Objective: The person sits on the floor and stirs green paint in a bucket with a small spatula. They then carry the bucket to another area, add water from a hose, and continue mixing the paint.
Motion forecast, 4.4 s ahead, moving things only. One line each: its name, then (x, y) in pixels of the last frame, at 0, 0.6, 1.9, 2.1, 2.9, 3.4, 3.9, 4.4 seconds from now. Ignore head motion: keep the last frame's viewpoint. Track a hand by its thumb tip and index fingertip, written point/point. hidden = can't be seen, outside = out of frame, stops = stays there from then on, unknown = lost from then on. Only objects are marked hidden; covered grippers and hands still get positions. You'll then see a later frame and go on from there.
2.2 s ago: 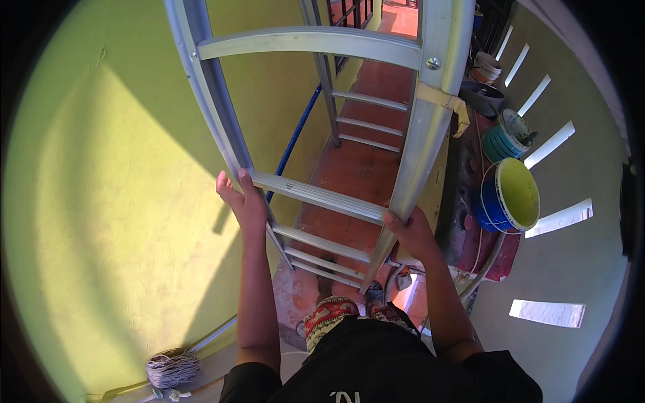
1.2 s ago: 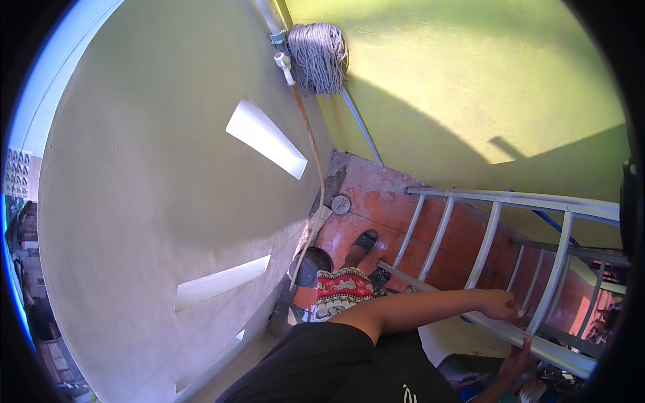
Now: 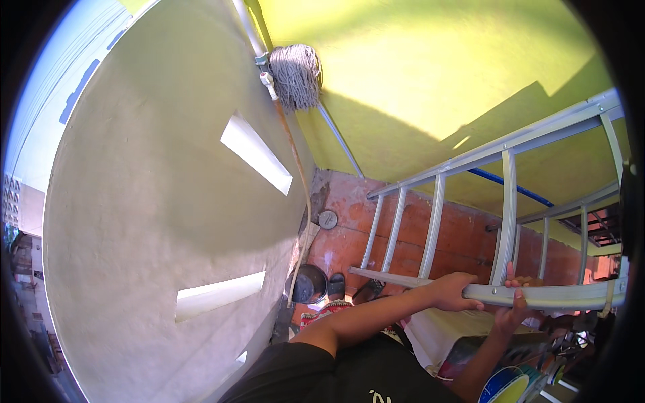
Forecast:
aluminium stepladder: (504, 222) (489, 211) (507, 195) (524, 184) (505, 137) (466, 151) (483, 156) (475, 154)
left hand: (478, 308)/(474, 283) (476, 304)/(467, 282) (469, 299)/(460, 278) (463, 301)/(456, 278) (491, 214)/(483, 215) (490, 219)/(475, 220) (475, 208)/(461, 210) (476, 207)/(467, 211)
right hand: (518, 288)/(525, 284) (513, 281)/(520, 274) (505, 290)/(510, 275) (523, 301)/(531, 273) (609, 277)/(604, 260) (609, 270)/(598, 256) (607, 273)/(597, 260) (603, 269)/(595, 258)

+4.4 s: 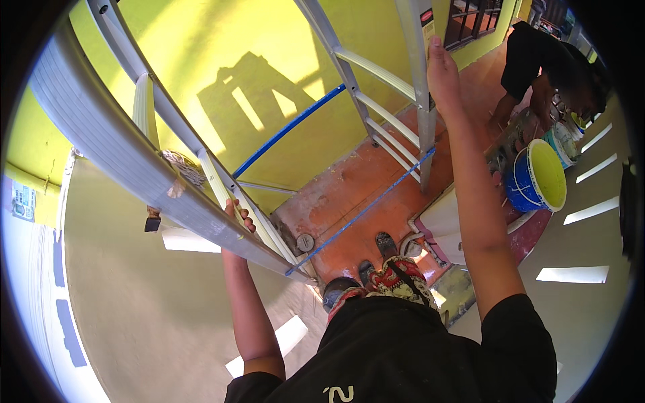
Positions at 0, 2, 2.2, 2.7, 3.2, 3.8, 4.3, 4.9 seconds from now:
aluminium stepladder: (267, 136) (367, 98) stops
blue bucket of green paint: (537, 177) (569, 252) (567, 275) (569, 260) (583, 222) (576, 184) (583, 170) (585, 147)
left hand: (225, 203)/(234, 205) (517, 257)/(515, 233) (515, 264)/(517, 237) (530, 262)/(523, 239) (573, 215)/(567, 206) (581, 161)/(578, 151) (568, 144)/(563, 133) (560, 136)/(554, 135)
right hand: (429, 42)/(417, 50) (585, 280)/(585, 272) (579, 299)/(579, 292) (577, 282)/(575, 279) (594, 238)/(591, 236) (594, 193)/(589, 192) (598, 175)/(594, 175) (597, 149)/(594, 151)

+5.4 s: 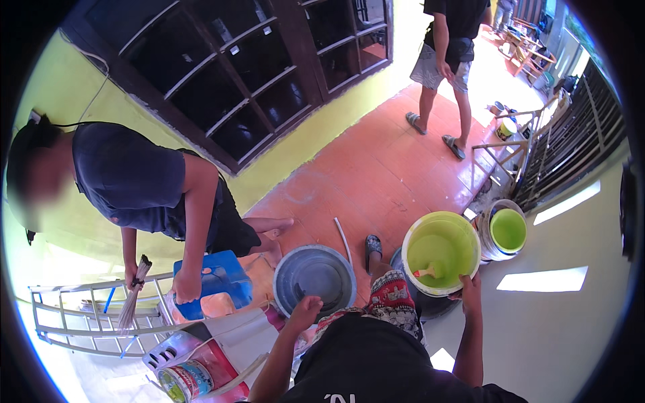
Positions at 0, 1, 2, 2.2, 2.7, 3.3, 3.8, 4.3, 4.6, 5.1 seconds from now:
blue bucket of green paint: (440, 254) (312, 125) (233, 154) (230, 157) (222, 155) (225, 153) stops
left hand: (322, 302)/(320, 299) (300, 146)/(288, 154) (232, 168)/(232, 184) (236, 170)/(238, 187) (236, 163)/(240, 180) (237, 158)/(242, 174) (243, 161)/(247, 175) (246, 162)/(247, 174) (246, 162)/(249, 175) (239, 157)/(242, 171)
right hand: (464, 274)/(464, 265) (335, 106)/(328, 106) (239, 134)/(235, 140) (231, 135)/(228, 142) (219, 132)/(219, 141) (224, 134)/(223, 142) (231, 135)/(230, 141) stops

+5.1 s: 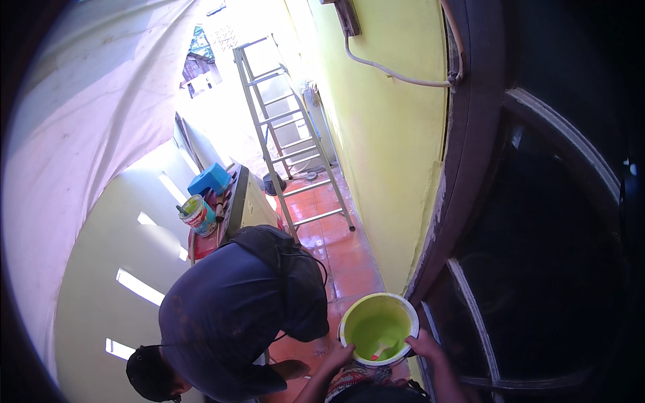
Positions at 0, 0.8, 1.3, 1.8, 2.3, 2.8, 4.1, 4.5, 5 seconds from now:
blue bucket of green paint: (379, 329) (367, 274) (334, 230) (303, 214) (293, 196) (294, 188) (292, 153) (306, 131) (323, 112)
left hand: (354, 346)/(344, 341) (346, 292)/(333, 292) (325, 252)/(315, 258) (299, 228)/(290, 238) (284, 206)/(277, 213) (280, 195)/(273, 199) (276, 159)/(273, 162) (270, 108)/(267, 108) (273, 76)/(265, 86)
right hand: (406, 339)/(405, 331) (400, 276)/(389, 276) (391, 259)/(385, 266) (378, 245)/(376, 250) (338, 159)/(339, 164) (331, 144)/(330, 151) (304, 146)/(310, 152) (317, 128)/(319, 129) (332, 111)/(334, 114)

